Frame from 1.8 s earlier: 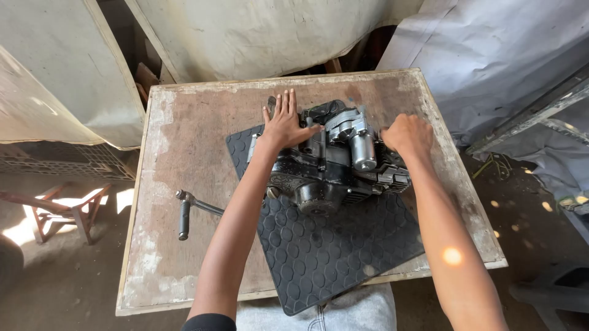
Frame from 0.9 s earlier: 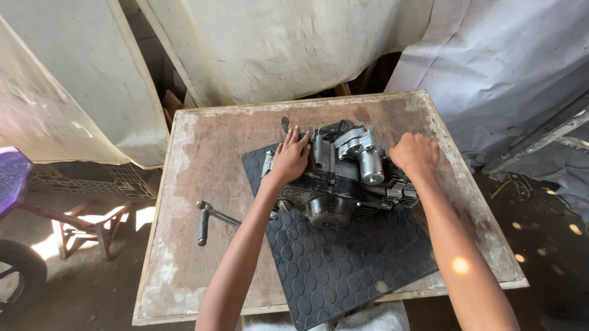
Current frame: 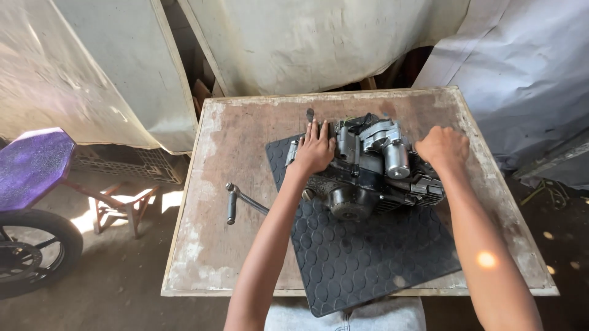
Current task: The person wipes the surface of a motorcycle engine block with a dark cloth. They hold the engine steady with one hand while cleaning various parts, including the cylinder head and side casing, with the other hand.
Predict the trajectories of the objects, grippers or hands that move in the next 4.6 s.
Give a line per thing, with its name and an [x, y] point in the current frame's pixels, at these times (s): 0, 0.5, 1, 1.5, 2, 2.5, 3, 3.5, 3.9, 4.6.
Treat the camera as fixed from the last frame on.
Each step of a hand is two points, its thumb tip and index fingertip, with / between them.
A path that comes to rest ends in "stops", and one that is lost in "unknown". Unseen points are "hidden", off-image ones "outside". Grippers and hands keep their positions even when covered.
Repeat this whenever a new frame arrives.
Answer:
dark olive cloth: [332, 136] [333, 126] [332, 131] [330, 136] [338, 130] [335, 135] [330, 153] [330, 144] [330, 137] [336, 127]
left hand: [332, 139]/[324, 121] [332, 130]/[330, 113] [331, 118]/[332, 105] [334, 149]/[335, 127] [357, 143]/[339, 121] [352, 147]/[338, 117] [349, 168]/[327, 132] [344, 109]/[322, 97] [346, 150]/[325, 122] [350, 126]/[329, 111]

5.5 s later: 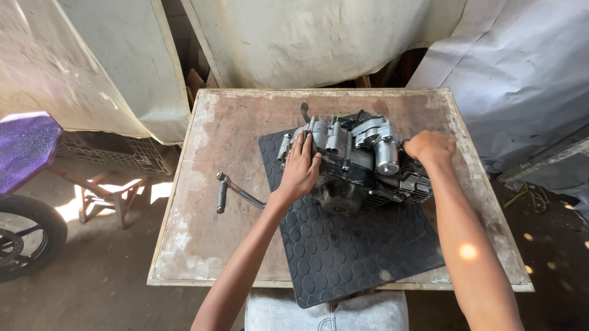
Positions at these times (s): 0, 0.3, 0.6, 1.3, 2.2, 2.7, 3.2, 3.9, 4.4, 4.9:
dark olive cloth: [312, 150] [315, 147] [319, 144] [327, 138] [343, 139] [339, 138] [331, 130] hidden hidden hidden
left hand: [318, 153]/[310, 132] [342, 126]/[326, 112] [331, 104]/[318, 99] [332, 151]/[323, 126] [324, 125]/[316, 123] [317, 129]/[314, 126] [311, 138]/[312, 128] [289, 144]/[290, 139] [289, 147]/[291, 137] [301, 135]/[296, 129]
right hand: [410, 140]/[426, 148] [411, 140]/[426, 147] [414, 140]/[425, 148] [410, 137]/[426, 145] [416, 134]/[422, 151] [359, 118]/[367, 112] [321, 128]/[336, 117] [342, 172]/[323, 143] [394, 138]/[414, 133] [397, 125]/[412, 138]

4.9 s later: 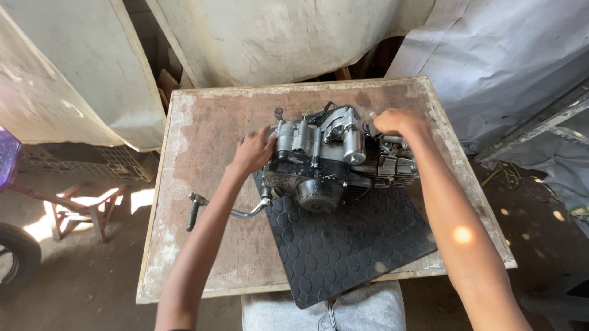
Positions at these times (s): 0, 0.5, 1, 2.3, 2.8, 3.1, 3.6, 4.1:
dark olive cloth: hidden hidden hidden [358, 140] [371, 137] [374, 139] [361, 151] [356, 152]
left hand: [275, 135]/[270, 128] [306, 123]/[300, 123] stops
right hand: [373, 117]/[388, 128] [390, 125]/[402, 133] [386, 131]/[404, 139] [340, 138]/[367, 116] [341, 169]/[370, 136] [352, 167]/[372, 138] [355, 160]/[355, 143] [354, 163]/[344, 144]

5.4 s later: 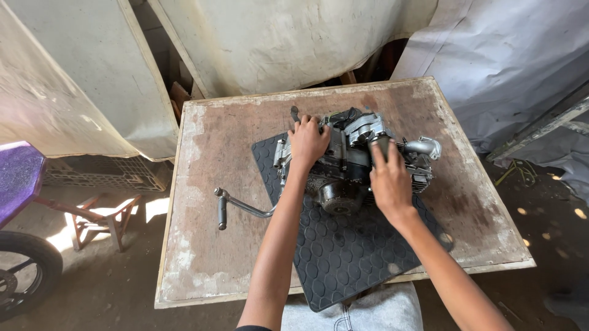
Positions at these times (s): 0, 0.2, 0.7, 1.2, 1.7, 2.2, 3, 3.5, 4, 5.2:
dark olive cloth: [380, 148] [378, 145] [374, 152] [363, 173] [392, 180] [379, 179] [381, 184] [377, 182] [379, 182] [375, 152]
right hand: [375, 170]/[373, 144] [368, 166]/[367, 157] [370, 166]/[374, 143] [369, 164]/[371, 163] [403, 167]/[395, 163] [397, 161]/[387, 160] [392, 167]/[384, 164] [391, 153]/[380, 155] [394, 153]/[384, 156] [376, 170]/[381, 139]

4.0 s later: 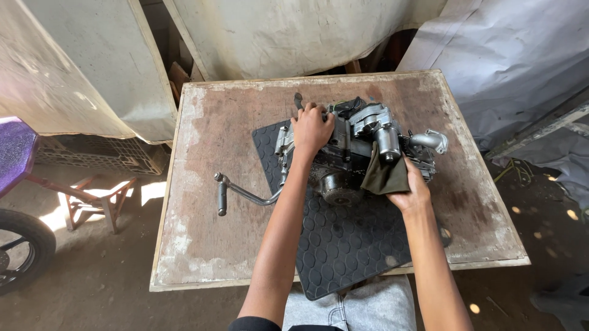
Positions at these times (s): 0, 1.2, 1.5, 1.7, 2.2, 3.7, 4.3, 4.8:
dark olive cloth: [385, 176] [384, 145] [399, 169] [418, 122] [384, 121] [373, 106] [381, 107] [374, 102]
left hand: [330, 114]/[325, 114] [331, 113]/[326, 114] [331, 114]/[326, 115] [330, 114]/[326, 114] [333, 115]/[326, 115] [385, 105]/[372, 90] [391, 99]/[392, 72] [375, 98]/[375, 77]
right hand: [402, 146]/[391, 149] [383, 163]/[391, 131] [410, 174]/[400, 148] [429, 122]/[414, 96] [410, 101]/[409, 95] [415, 122]/[421, 128] [416, 118]/[423, 123] [418, 116]/[424, 124]

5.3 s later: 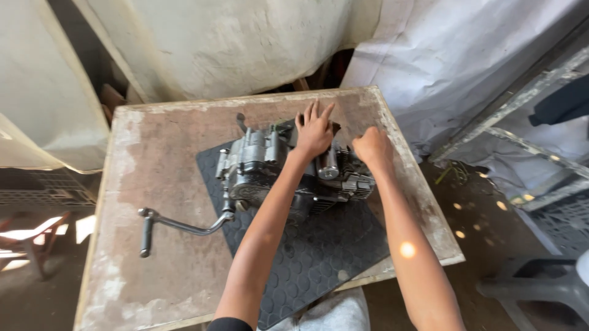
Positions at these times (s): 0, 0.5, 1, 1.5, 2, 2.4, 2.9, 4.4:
dark olive cloth: [329, 130] [321, 127] [314, 138] [323, 128] [312, 136] [311, 131] [298, 133] [297, 137]
left hand: [329, 123]/[332, 104] [323, 111]/[324, 100] [314, 142]/[312, 133] [344, 140]/[329, 119] [352, 176]/[329, 135] [348, 156]/[327, 121] [334, 159]/[305, 129] [337, 161]/[295, 131]

